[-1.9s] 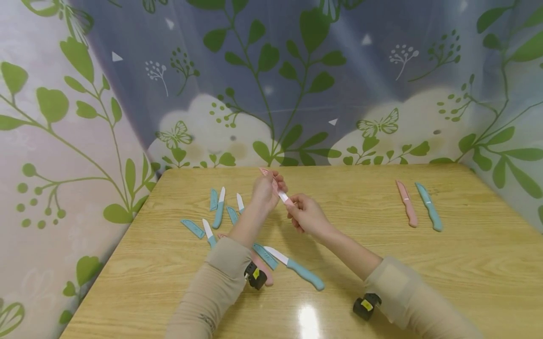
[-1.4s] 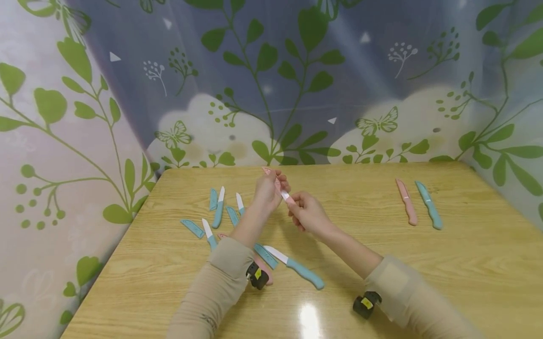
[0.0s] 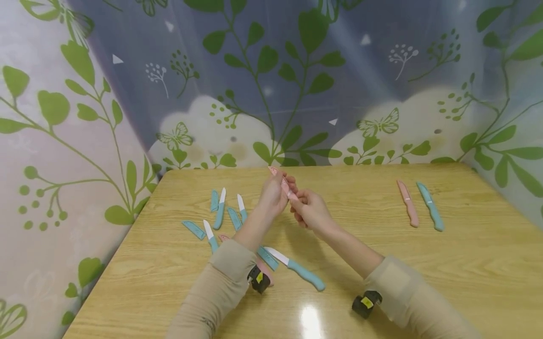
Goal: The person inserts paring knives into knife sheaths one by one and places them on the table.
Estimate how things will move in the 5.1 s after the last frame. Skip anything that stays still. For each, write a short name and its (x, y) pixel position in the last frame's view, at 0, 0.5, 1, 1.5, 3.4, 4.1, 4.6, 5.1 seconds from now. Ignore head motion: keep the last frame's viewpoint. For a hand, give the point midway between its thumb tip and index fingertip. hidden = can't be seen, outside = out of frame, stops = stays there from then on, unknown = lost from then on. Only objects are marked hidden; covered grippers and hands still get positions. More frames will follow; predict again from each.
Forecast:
pink paring knife: (294, 199) (296, 199) (304, 194) (346, 187) hidden hidden (384, 203) (384, 203)
pink knife sheath: (281, 181) (283, 182) (292, 182) (334, 171) hidden hidden (379, 189) (379, 189)
left hand: (283, 171) (285, 171) (287, 171) (270, 181) (239, 210) stops
right hand: (290, 198) (291, 198) (302, 196) (341, 188) unknown

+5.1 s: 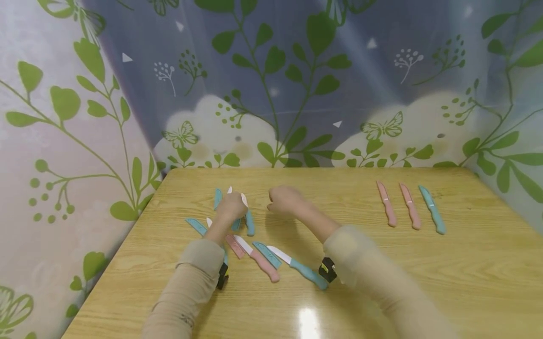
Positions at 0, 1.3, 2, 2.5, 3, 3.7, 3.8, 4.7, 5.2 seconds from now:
small blue paring knife: (249, 214) (244, 210) (270, 204) (289, 200) (294, 199) (288, 207) (288, 208) (281, 209) (281, 208)
small blue knife sheath: (237, 224) (237, 195) (243, 188) (241, 184) (250, 187) (256, 184) stops
left hand: (243, 209) (236, 199) (244, 191) (246, 178) (255, 172) (255, 168) stops
right hand: (274, 205) (252, 215) (274, 207) (292, 201) (296, 201) (288, 210) (287, 211) (280, 214) (279, 213)

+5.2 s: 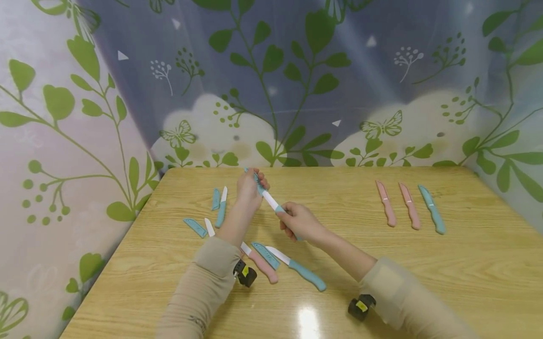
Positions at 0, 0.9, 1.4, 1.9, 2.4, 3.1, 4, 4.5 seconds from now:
small blue paring knife: (279, 209) (278, 205) (279, 202) (282, 199) (283, 198) (291, 196) (344, 189) (365, 197)
small blue knife sheath: (256, 182) (261, 181) (265, 181) (271, 181) (274, 182) (279, 181) (332, 172) (359, 181)
left hand: (255, 168) (258, 165) (262, 165) (268, 166) (270, 167) (275, 167) (275, 204) (267, 237)
right hand: (278, 214) (275, 208) (275, 206) (277, 202) (279, 202) (288, 200) (337, 192) (361, 199)

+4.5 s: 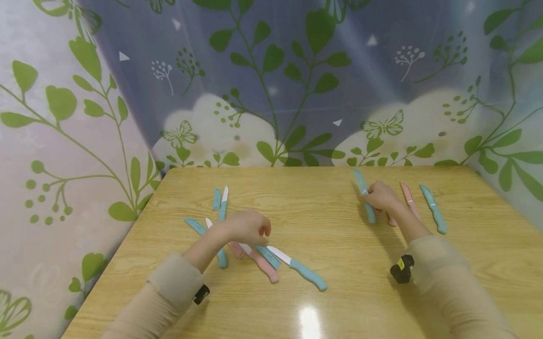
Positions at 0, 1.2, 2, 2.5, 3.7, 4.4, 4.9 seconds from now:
small blue knife sheath: (360, 181) (366, 189) stops
large blue paring knife: (295, 266) (295, 266) (295, 266) (295, 266) (304, 261) (306, 258) (303, 234)
large blue knife sheath: (268, 255) (272, 252) (274, 250) (271, 234) (270, 186) (259, 182) (258, 182)
left hand: (267, 237) (262, 243) (263, 243) (266, 229) (268, 181) (259, 174) (260, 173)
right hand: (362, 199) (368, 197) (344, 206) (309, 243) (303, 256) (301, 252) (297, 228)

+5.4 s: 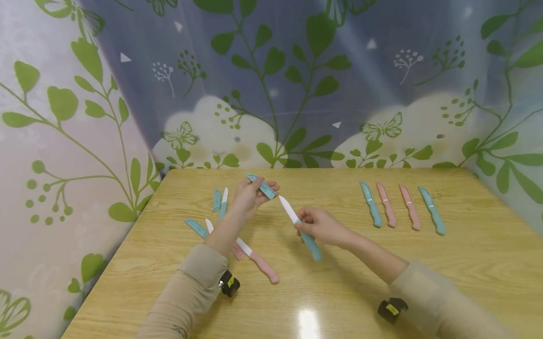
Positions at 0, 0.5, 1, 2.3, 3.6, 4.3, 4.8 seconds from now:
large blue paring knife: (300, 227) (299, 227) (299, 226) (294, 219) (294, 218) (295, 215) (296, 215)
large blue knife sheath: (262, 186) (267, 188) (270, 188) (271, 188) (275, 190) (279, 191) (283, 191)
left hand: (265, 178) (271, 179) (274, 178) (272, 177) (278, 180) (282, 180) (285, 181)
right hand: (295, 222) (294, 222) (293, 221) (288, 213) (286, 212) (288, 210) (289, 206)

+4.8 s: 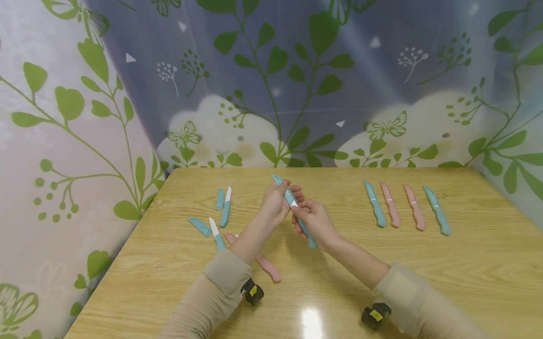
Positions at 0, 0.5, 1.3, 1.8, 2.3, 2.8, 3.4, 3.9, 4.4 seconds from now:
large blue paring knife: (299, 214) (300, 212) (298, 211) (301, 213) (307, 212) (342, 197) (358, 200) (360, 202) (363, 204)
large blue knife sheath: (285, 190) (287, 188) (285, 190) (286, 194) (291, 195) (333, 179) (353, 185) (355, 187) (357, 189)
left hand: (287, 180) (289, 179) (288, 180) (289, 185) (275, 184) (233, 176) (222, 197) stops
right hand: (292, 206) (292, 205) (289, 205) (296, 210) (305, 212) (338, 199) (352, 203) unknown

